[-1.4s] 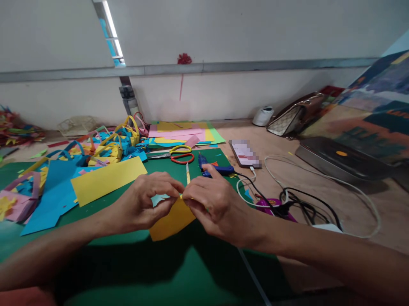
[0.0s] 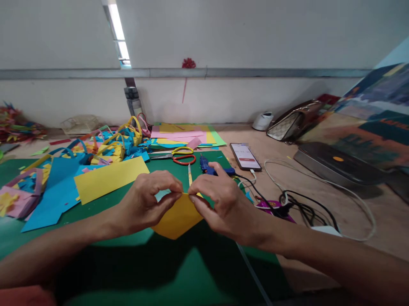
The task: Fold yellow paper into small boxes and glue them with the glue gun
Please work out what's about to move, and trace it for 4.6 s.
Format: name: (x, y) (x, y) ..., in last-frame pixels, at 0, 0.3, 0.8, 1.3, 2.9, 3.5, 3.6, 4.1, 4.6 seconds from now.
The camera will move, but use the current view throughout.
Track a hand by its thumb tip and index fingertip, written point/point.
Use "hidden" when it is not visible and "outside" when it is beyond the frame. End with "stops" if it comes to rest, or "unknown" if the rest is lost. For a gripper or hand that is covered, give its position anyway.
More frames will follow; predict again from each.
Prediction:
folded yellow paper box: (179, 215) (181, 217) (182, 216) (177, 202) (155, 186) stops
blue hot glue gun: (210, 168) (210, 168) (210, 168) (210, 168) (209, 158) (204, 186) (202, 192) (199, 205) (195, 208)
left hand: (179, 192)/(181, 196) (182, 196)/(184, 200) (182, 192)/(185, 195) (171, 178)/(171, 184) (162, 207)/(159, 211) (158, 204)/(157, 211) (158, 204)/(157, 211) (157, 203)/(156, 211) (156, 201)/(154, 209)
right hand: (195, 194)/(191, 200) (191, 203)/(189, 197) (194, 192)/(190, 200) (207, 174)/(205, 182) (223, 164)/(216, 155) (197, 204)/(202, 205) (198, 210)/(198, 208) (194, 221)/(198, 221) (191, 225)/(190, 217)

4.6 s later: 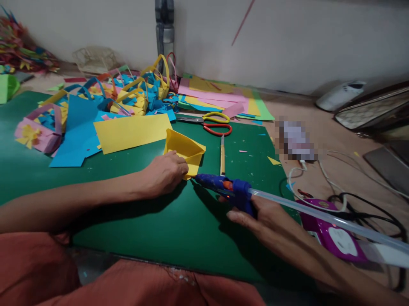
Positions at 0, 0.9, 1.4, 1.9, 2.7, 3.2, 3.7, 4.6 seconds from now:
blue hot glue gun: (233, 190) (229, 190) (226, 190) hidden hidden (251, 181) (248, 172) (245, 146)
left hand: (184, 171)/(180, 177) (186, 167)/(180, 174) (186, 167)/(181, 173) (185, 167)/(181, 173) (185, 172)/(180, 177) (186, 173)/(185, 179) (188, 180)/(189, 180) (183, 180)/(181, 183)

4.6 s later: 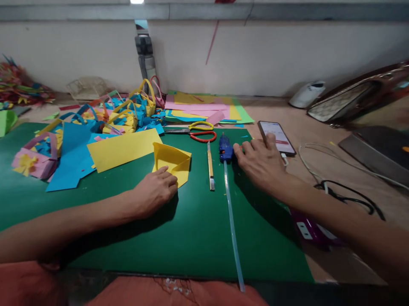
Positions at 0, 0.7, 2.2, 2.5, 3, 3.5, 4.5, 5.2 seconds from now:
folded yellow paper box: (173, 163) (172, 162) (173, 163) (173, 163) (173, 162) (167, 161) (169, 154) (172, 172)
left hand: (175, 187)/(173, 191) (179, 203)/(183, 186) (178, 200)/(172, 196) (177, 201)/(170, 198) (172, 189)/(175, 187) (174, 183)/(172, 183) (162, 171)/(163, 175) (166, 164)/(168, 169)
right hand: (248, 156)/(236, 147) (197, 189)/(185, 181) (189, 191)/(198, 191) (182, 203)/(188, 198) (194, 191)/(194, 189) (203, 178)/(197, 174) (200, 180)/(205, 192) (184, 155)/(178, 133)

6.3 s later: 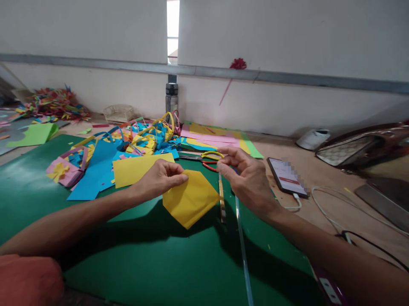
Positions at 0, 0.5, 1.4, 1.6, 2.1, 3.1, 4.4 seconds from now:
folded yellow paper box: (190, 198) (175, 173) (172, 170) (171, 169) (172, 169) (191, 183) (192, 200)
left hand: (189, 177)/(183, 184) (177, 184)/(174, 187) (174, 183)/(171, 187) (173, 181)/(171, 185) (174, 179)/(172, 184) (185, 163)/(187, 155) (188, 207)/(187, 212)
right hand: (218, 163)/(216, 152) (215, 209)/(203, 207) (183, 232)/(184, 202) (173, 262)/(167, 221) (170, 263)/(167, 221) (233, 176)/(229, 181) (213, 215)/(202, 201)

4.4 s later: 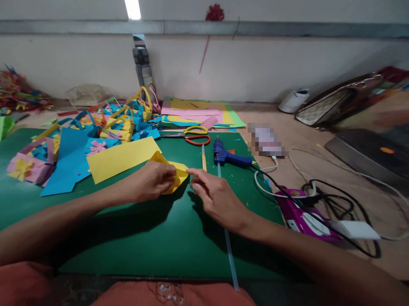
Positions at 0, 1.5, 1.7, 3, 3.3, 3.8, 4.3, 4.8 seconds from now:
folded yellow paper box: (174, 173) (172, 179) (173, 180) (174, 192) (182, 179) (187, 175) (186, 182) (190, 187)
left hand: (171, 180)/(171, 185) (183, 173)/(179, 172) (182, 172)/(177, 170) (185, 182)/(177, 187) (180, 164)/(169, 170) (183, 173)/(178, 179) (172, 164)/(180, 168) (175, 171)/(184, 170)
right hand: (194, 184)/(184, 172) (191, 177)/(184, 163) (191, 172)/(188, 171) (189, 175)/(181, 161) (176, 215)/(185, 159) (205, 185)/(190, 154) (201, 187)/(183, 167) (202, 186)/(185, 182)

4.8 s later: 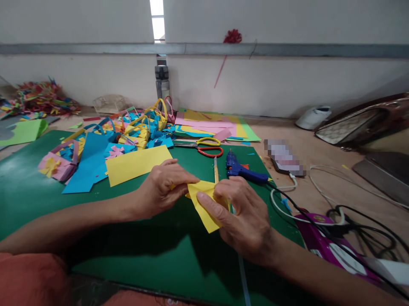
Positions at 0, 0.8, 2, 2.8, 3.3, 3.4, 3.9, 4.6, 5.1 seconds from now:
folded yellow paper box: (204, 201) (204, 196) (204, 200) (206, 202) (208, 204) (208, 204) (208, 204) (204, 211) (205, 213)
left hand: (189, 183)/(198, 183) (193, 188)/(199, 191) (195, 193)/(208, 192) (197, 193)/(205, 197) (198, 197)/(207, 201) (198, 199)/(207, 199) (203, 210)/(207, 197) (191, 190)/(203, 190) (192, 190)/(204, 195)
right hand: (216, 202)/(200, 196) (217, 205)/(201, 201) (221, 200)/(203, 193) (225, 196)/(213, 195) (223, 197)/(212, 194) (220, 197)/(211, 193) (217, 200)/(210, 197) (216, 195)/(214, 187) (211, 197)/(209, 200)

